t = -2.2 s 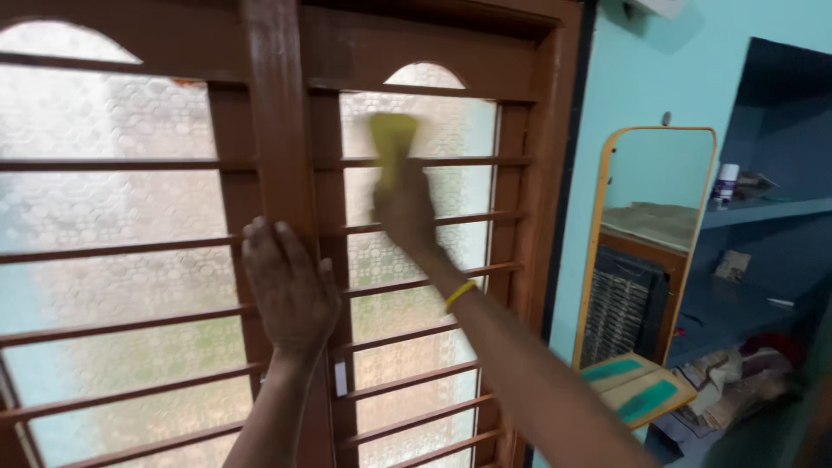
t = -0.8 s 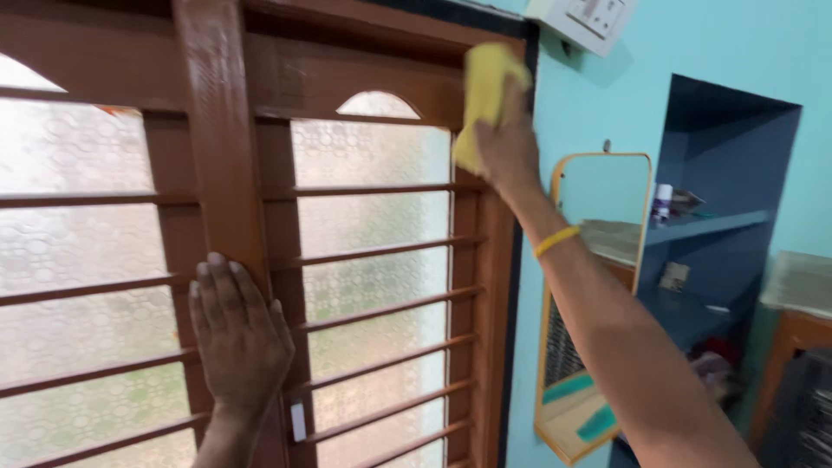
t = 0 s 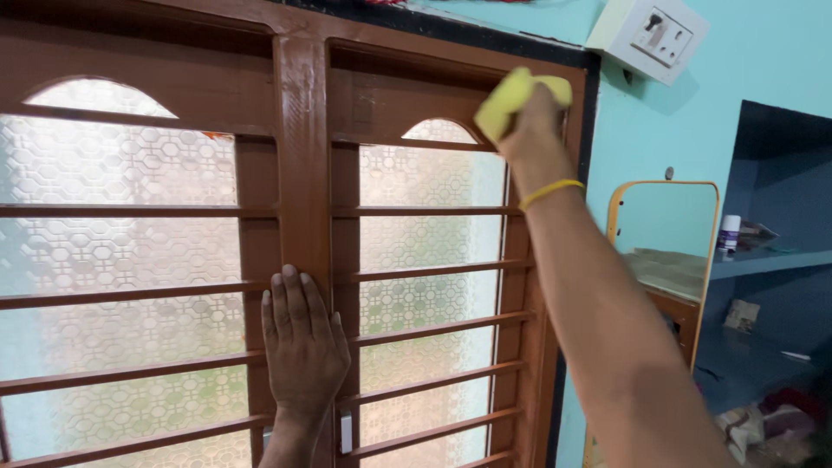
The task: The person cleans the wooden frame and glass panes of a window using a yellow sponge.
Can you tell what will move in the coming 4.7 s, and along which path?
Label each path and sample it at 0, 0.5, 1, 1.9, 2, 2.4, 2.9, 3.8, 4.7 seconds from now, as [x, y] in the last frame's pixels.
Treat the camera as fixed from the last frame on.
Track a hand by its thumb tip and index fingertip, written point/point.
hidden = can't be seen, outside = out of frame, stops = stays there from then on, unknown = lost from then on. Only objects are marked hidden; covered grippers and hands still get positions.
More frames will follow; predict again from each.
yellow sponge: [520, 101] [500, 111] [351, 113] [428, 132] [503, 144] [362, 138] [518, 157] [469, 194] [352, 270]
left hand: [332, 312]/[300, 276] [334, 311]/[303, 275] [334, 315]/[303, 277] [342, 321]/[313, 281] [343, 323]/[313, 283] [340, 324]/[312, 285] [330, 322]/[303, 284] [331, 320]/[303, 282] [325, 347]/[307, 308]
right hand: [520, 87]/[501, 93] [505, 107]/[498, 110] [352, 132]/[357, 90] [442, 160]/[432, 117] [508, 169]/[506, 138] [373, 172]/[381, 118] [510, 179]/[537, 147] [448, 231]/[461, 185] [360, 312]/[369, 261]

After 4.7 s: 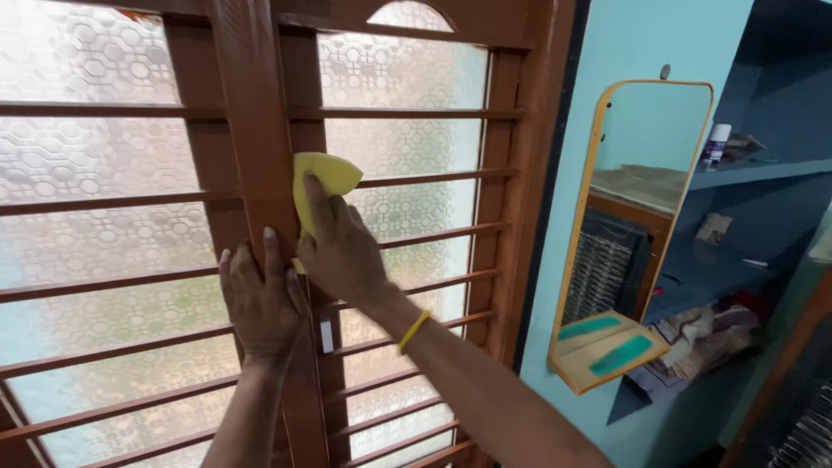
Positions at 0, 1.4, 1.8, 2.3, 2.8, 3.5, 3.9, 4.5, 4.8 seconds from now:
yellow sponge: [318, 189] [458, 333] [360, 392] [348, 433] [345, 436] [426, 448] [353, 460] outside [471, 430]
left hand: [292, 268]/[269, 229] [297, 267]/[278, 228] [285, 271]/[263, 232] [291, 270]/[270, 231] [296, 273]/[275, 235] [327, 334]/[299, 299] [327, 368]/[309, 339] stops
right hand: [329, 233]/[336, 179] [446, 338]/[451, 326] [377, 387]/[377, 362] [365, 426]/[368, 407] [358, 430]/[355, 410] [418, 438]/[420, 423] [362, 456]/[376, 427] outside/[362, 465] [463, 426]/[470, 419]

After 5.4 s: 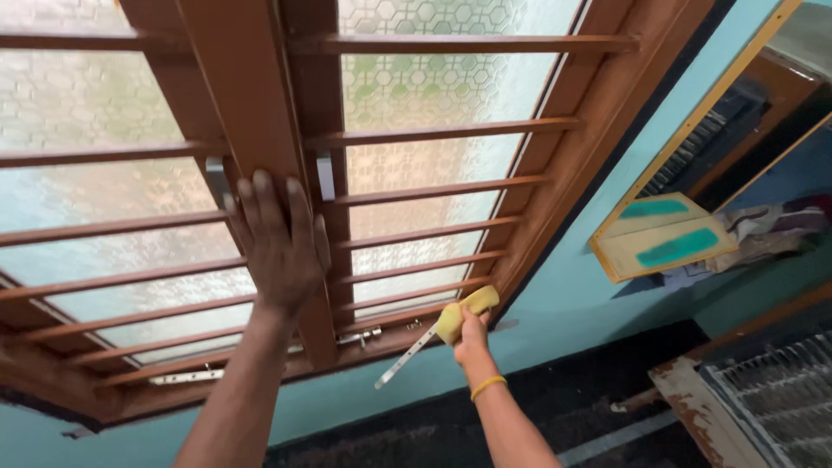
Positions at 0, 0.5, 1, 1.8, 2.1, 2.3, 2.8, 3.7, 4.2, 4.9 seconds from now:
yellow sponge: [465, 312] [419, 356] [335, 377] [311, 241] [320, 383] [331, 270] [308, 365] outside [302, 352] outside
left hand: [317, 226]/[292, 189] [318, 246]/[300, 211] [318, 253]/[301, 220] [246, 224]/[227, 164] [253, 209]/[268, 149] [255, 203]/[264, 146] [256, 205]/[267, 158] [174, 187]/[130, 85] [157, 160]/[124, 70] [126, 158]/[84, 57]
right hand: [463, 308]/[480, 303] [419, 357]/[425, 332] [347, 375]/[364, 337] [294, 294]/[301, 258] [329, 395]/[321, 360] [309, 312]/[326, 278] [314, 388]/[307, 355] outside [303, 363]/[302, 332] outside

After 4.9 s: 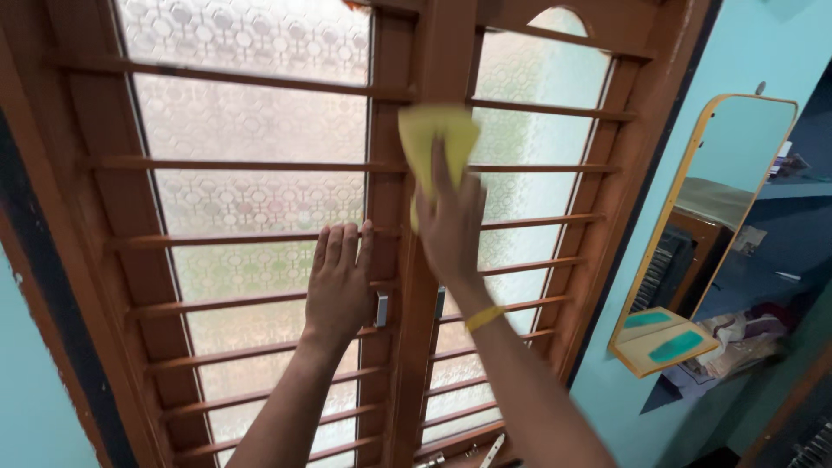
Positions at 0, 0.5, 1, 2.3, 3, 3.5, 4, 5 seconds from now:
yellow sponge: [437, 149] [429, 321] [442, 78] outside outside outside outside [249, 464]
left hand: [361, 272]/[363, 222] [354, 276]/[363, 222] [365, 272]/[361, 217] [292, 375]/[303, 338] [300, 386]/[308, 338] [307, 388]/[316, 342] [303, 386]/[311, 340] [301, 392]/[316, 344]
right hand: [420, 191]/[438, 144] [423, 348]/[440, 305] [414, 102]/[446, 49] outside outside outside outside outside

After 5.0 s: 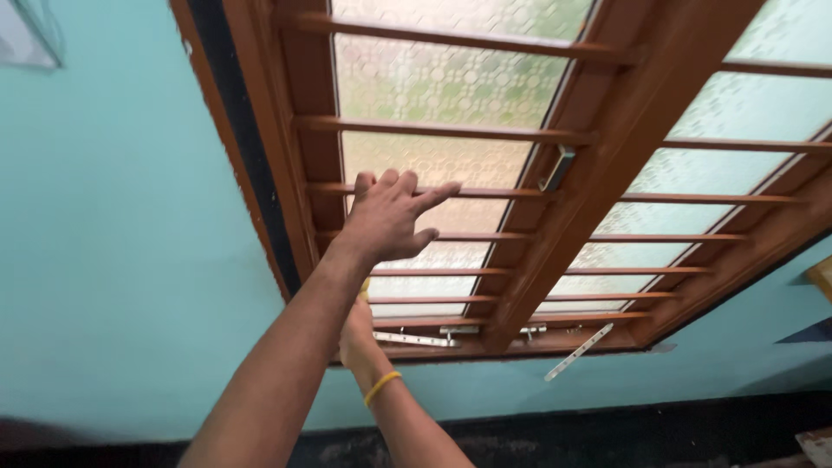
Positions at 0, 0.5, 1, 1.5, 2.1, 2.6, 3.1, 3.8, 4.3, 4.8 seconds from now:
yellow sponge: [364, 289] [448, 297] [456, 319] [339, 328] [298, 281] [448, 215] [449, 237] [387, 300] [348, 160] [534, 189]
left hand: [435, 237]/[458, 188] [434, 235]/[454, 188] [445, 211]/[452, 185] [449, 209]/[456, 183] [444, 219]/[452, 187] [400, 204]/[410, 181] [422, 188]/[409, 190] [406, 184]/[394, 185] [343, 230]/[359, 186] [340, 234]/[353, 189]
right hand: [342, 287]/[330, 288] [451, 293]/[455, 292] [458, 317]/[456, 306] [356, 273]/[348, 261] [331, 260]/[323, 264] [435, 212]/[453, 209] [467, 224]/[455, 222] [395, 289]/[391, 277] [360, 172]/[365, 134] [552, 214]/[546, 192]

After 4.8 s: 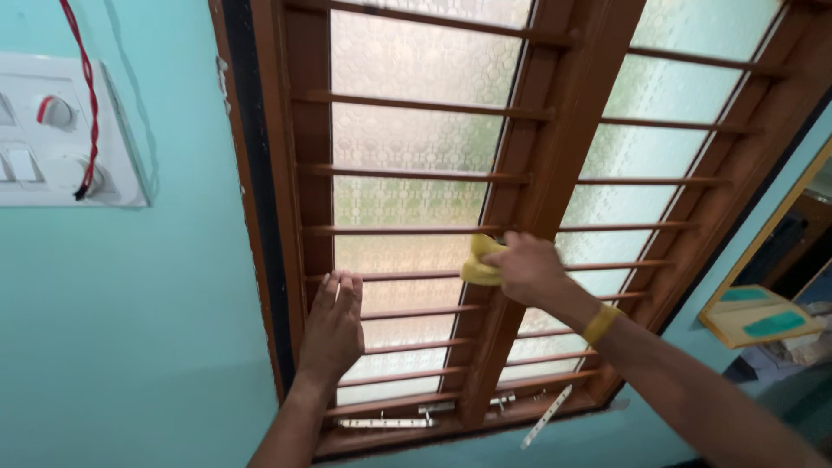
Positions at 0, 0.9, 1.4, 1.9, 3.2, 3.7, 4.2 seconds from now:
yellow sponge: [484, 261] [471, 211] [329, 225] [432, 157] [469, 76] outside outside
left hand: [346, 310]/[353, 275] [354, 306]/[353, 268] [354, 307]/[354, 271] [382, 280]/[369, 249] [382, 202]/[369, 157] [380, 195]/[370, 150] [383, 192]/[364, 146]
right hand: [499, 278]/[492, 263] [480, 196]/[473, 196] [340, 224]/[343, 222] [420, 150]/[440, 150] [479, 95]/[460, 78] outside outside

